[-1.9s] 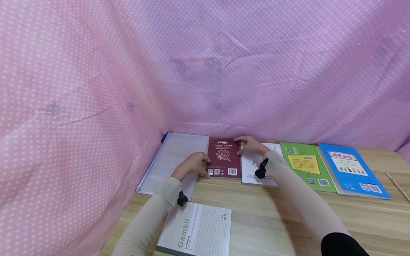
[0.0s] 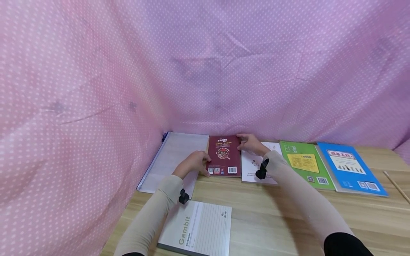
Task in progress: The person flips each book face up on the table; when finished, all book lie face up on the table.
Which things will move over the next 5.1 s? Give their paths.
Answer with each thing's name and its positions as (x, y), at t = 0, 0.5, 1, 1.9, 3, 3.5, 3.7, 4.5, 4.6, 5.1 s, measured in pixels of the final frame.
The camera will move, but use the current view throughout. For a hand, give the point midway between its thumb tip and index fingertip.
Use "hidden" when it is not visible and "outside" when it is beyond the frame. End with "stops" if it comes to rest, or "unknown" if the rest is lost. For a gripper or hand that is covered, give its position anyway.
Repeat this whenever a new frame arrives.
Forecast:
left hand: (209, 169) (209, 170) (210, 170) (210, 171) (210, 172) (213, 169) (214, 170) (220, 154) (219, 151) (215, 143)
right hand: (236, 141) (238, 142) (240, 143) (240, 141) (237, 143) (234, 142) (234, 142) (226, 143) (225, 143) (218, 144)

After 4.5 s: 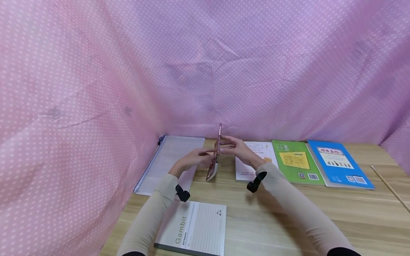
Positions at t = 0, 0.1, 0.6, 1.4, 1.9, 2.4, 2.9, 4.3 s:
maroon book with cartoon cover: (215, 154) (215, 154) (211, 152) (205, 152) (203, 152) (200, 153) (197, 155) (203, 160)
left hand: (214, 155) (213, 151) (209, 144) (200, 141) (195, 143) (190, 146) (185, 150) (185, 165)
right hand: (219, 144) (218, 144) (211, 144) (206, 152) (206, 155) (206, 157) (207, 158) (216, 160)

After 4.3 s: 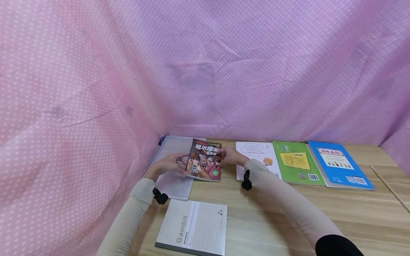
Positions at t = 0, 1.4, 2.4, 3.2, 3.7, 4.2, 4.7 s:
maroon book with cartoon cover: (204, 159) (215, 160) stops
left hand: (186, 165) (196, 166) (198, 167) (198, 168) (198, 169) (198, 169) (202, 164)
right hand: (217, 160) (227, 159) (229, 159) (229, 158) stops

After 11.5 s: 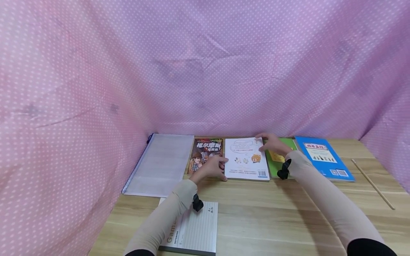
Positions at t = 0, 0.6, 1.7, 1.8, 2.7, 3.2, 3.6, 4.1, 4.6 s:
white book with animal drawings: (245, 158) (245, 157) (246, 156) (246, 156) (246, 154) (245, 152) (243, 151) stops
right hand: (257, 145) (258, 141) (261, 140) (261, 140) (262, 139) (260, 135) (257, 134) (254, 134) (251, 135)

